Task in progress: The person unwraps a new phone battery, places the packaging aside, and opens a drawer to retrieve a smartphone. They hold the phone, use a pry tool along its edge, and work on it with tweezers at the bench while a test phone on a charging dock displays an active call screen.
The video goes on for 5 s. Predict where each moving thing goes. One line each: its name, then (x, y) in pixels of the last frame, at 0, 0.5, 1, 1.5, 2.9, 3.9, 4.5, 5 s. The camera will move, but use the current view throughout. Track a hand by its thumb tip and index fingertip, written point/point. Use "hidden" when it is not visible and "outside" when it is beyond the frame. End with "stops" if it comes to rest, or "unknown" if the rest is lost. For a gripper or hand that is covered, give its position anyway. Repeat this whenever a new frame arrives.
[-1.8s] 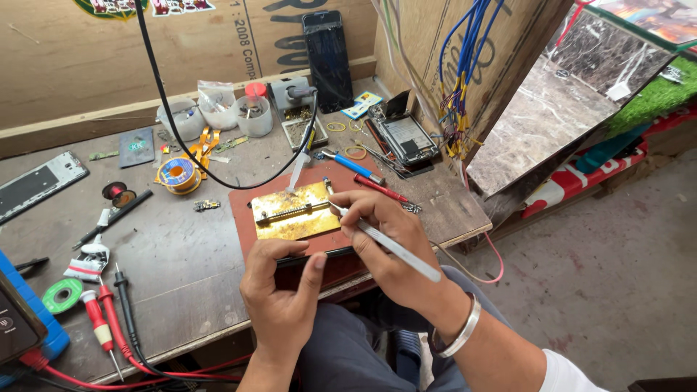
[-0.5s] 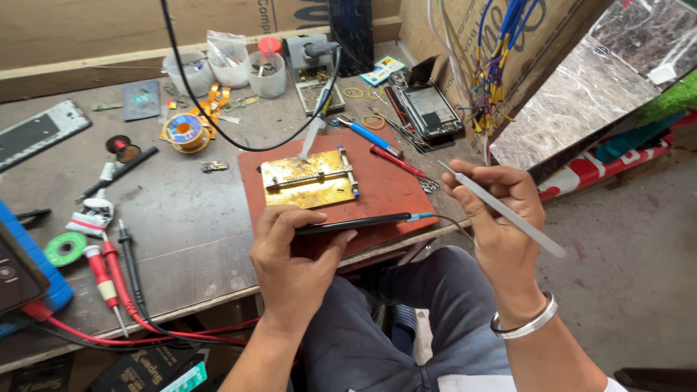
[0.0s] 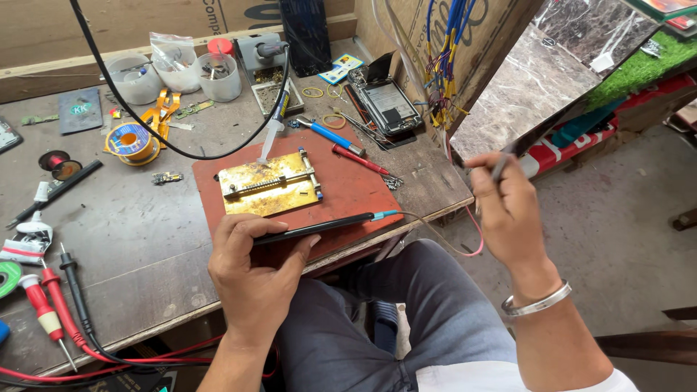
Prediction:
black smartphone: (308, 230) (308, 229) (310, 229) (311, 228) (311, 229) (301, 224) (322, 215) (320, 216)
long silver tweezers: (501, 164) (459, 181) (446, 164) (442, 154) (437, 165) stops
left hand: (312, 238)/(281, 228) (312, 238)/(281, 228) (314, 237)/(281, 227) (313, 236)/(281, 228) (318, 236)/(286, 227) (298, 230)/(282, 220) (309, 222)/(293, 212) (309, 223)/(292, 215)
right hand: (478, 173)/(472, 166) (455, 197)/(461, 173) (453, 175)/(459, 168) (453, 170)/(450, 165) (365, 227)/(352, 207) (341, 220)/(316, 197) (350, 203)/(330, 197) (343, 204)/(326, 201)

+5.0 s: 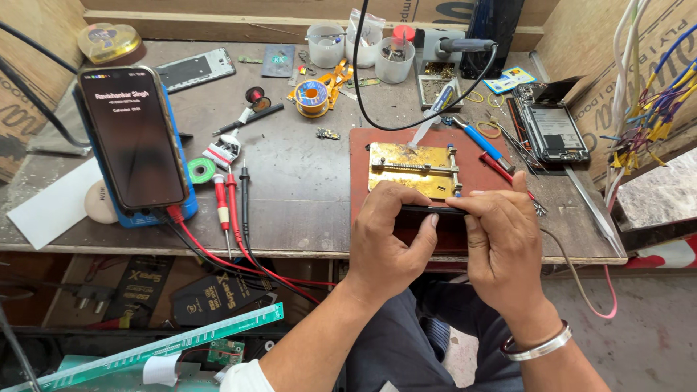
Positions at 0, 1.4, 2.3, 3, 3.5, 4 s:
right hand: (469, 212)/(454, 202) (450, 236)/(441, 206) (454, 241)/(439, 209) (449, 241)/(439, 209) (450, 233)/(440, 207) (453, 235)/(441, 208)

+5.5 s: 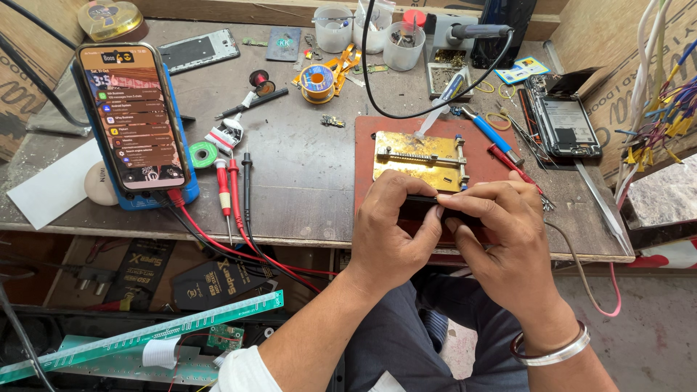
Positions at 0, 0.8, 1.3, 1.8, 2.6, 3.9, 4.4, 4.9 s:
black smartphone: (439, 207) (432, 208) (431, 207) (431, 206) (431, 207) (432, 207) (430, 208) (425, 207)
left hand: (436, 208)/(427, 192) (426, 210)/(419, 178) (377, 203)/(377, 160) (387, 205)/(380, 160) (390, 207)/(391, 169) (403, 201)/(392, 169) (401, 202)/(394, 174) (396, 202)/(388, 173)

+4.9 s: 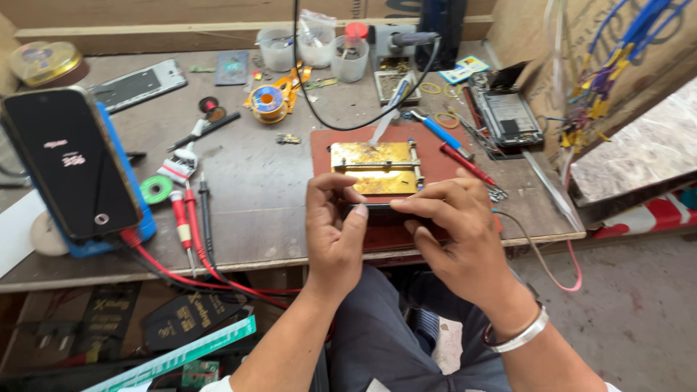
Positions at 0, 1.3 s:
black smartphone: (390, 211) (404, 210)
right hand: (415, 225)/(399, 202) (441, 223)/(453, 177)

